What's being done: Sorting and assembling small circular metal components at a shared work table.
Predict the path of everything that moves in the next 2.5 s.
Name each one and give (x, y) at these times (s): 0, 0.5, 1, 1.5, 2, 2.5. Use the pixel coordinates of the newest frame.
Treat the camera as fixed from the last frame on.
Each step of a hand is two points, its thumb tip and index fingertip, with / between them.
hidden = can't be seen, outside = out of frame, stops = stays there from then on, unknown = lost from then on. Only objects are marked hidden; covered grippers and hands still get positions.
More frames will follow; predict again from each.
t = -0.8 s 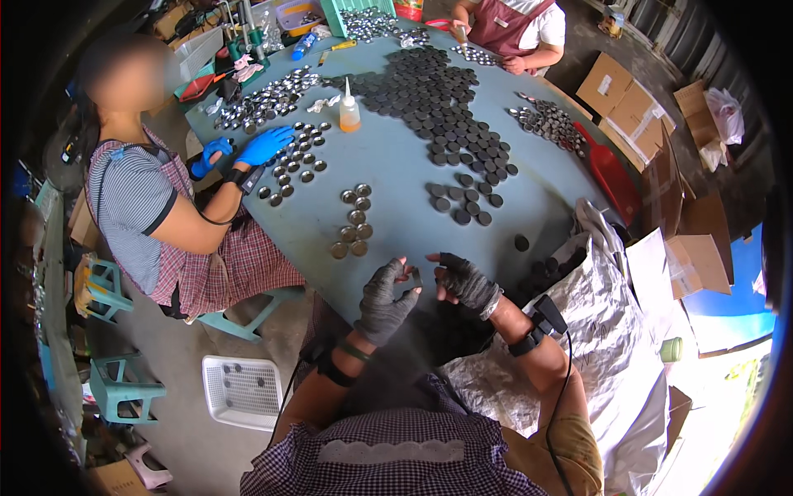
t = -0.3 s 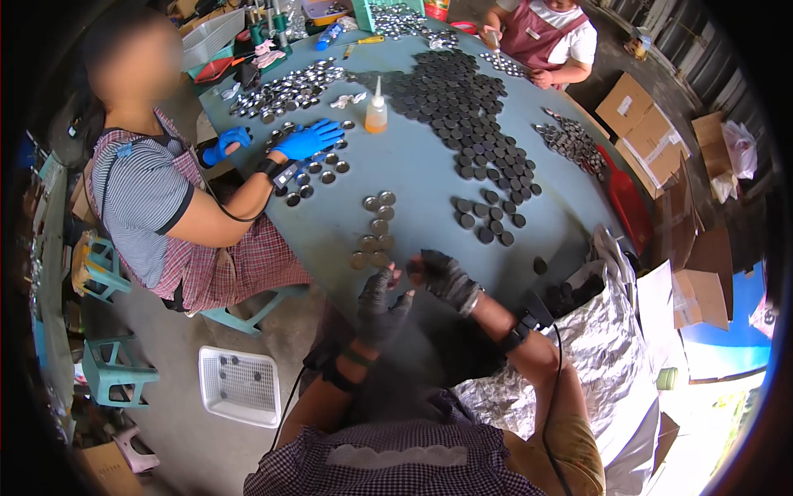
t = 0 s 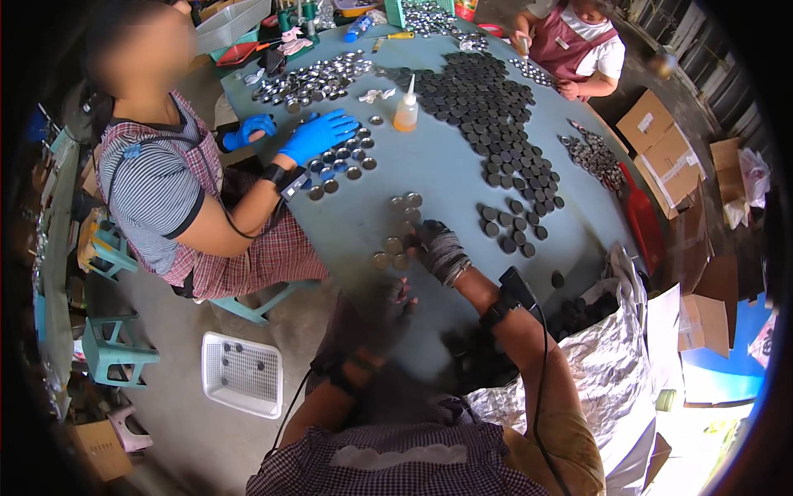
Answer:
dark round disc in metal cap: (452, 265) (474, 253) (493, 242) stops
shiny round metal cap: (410, 231) (443, 259) (477, 288) (470, 289) (451, 314) (440, 303)
black round disc: hidden hidden hidden (429, 324) (438, 316) (435, 303)
left hand: (413, 298)/(405, 278) (435, 325)/(435, 302) (456, 346)/(462, 330) (431, 327)/(433, 309) (439, 329)/(433, 304) (437, 316)/(433, 291)
right hand: (411, 250)/(413, 233) (483, 246)/(484, 230) (473, 292)/(476, 277) (467, 294)/(466, 284) (457, 312)/(449, 294) (445, 311)/(443, 302)

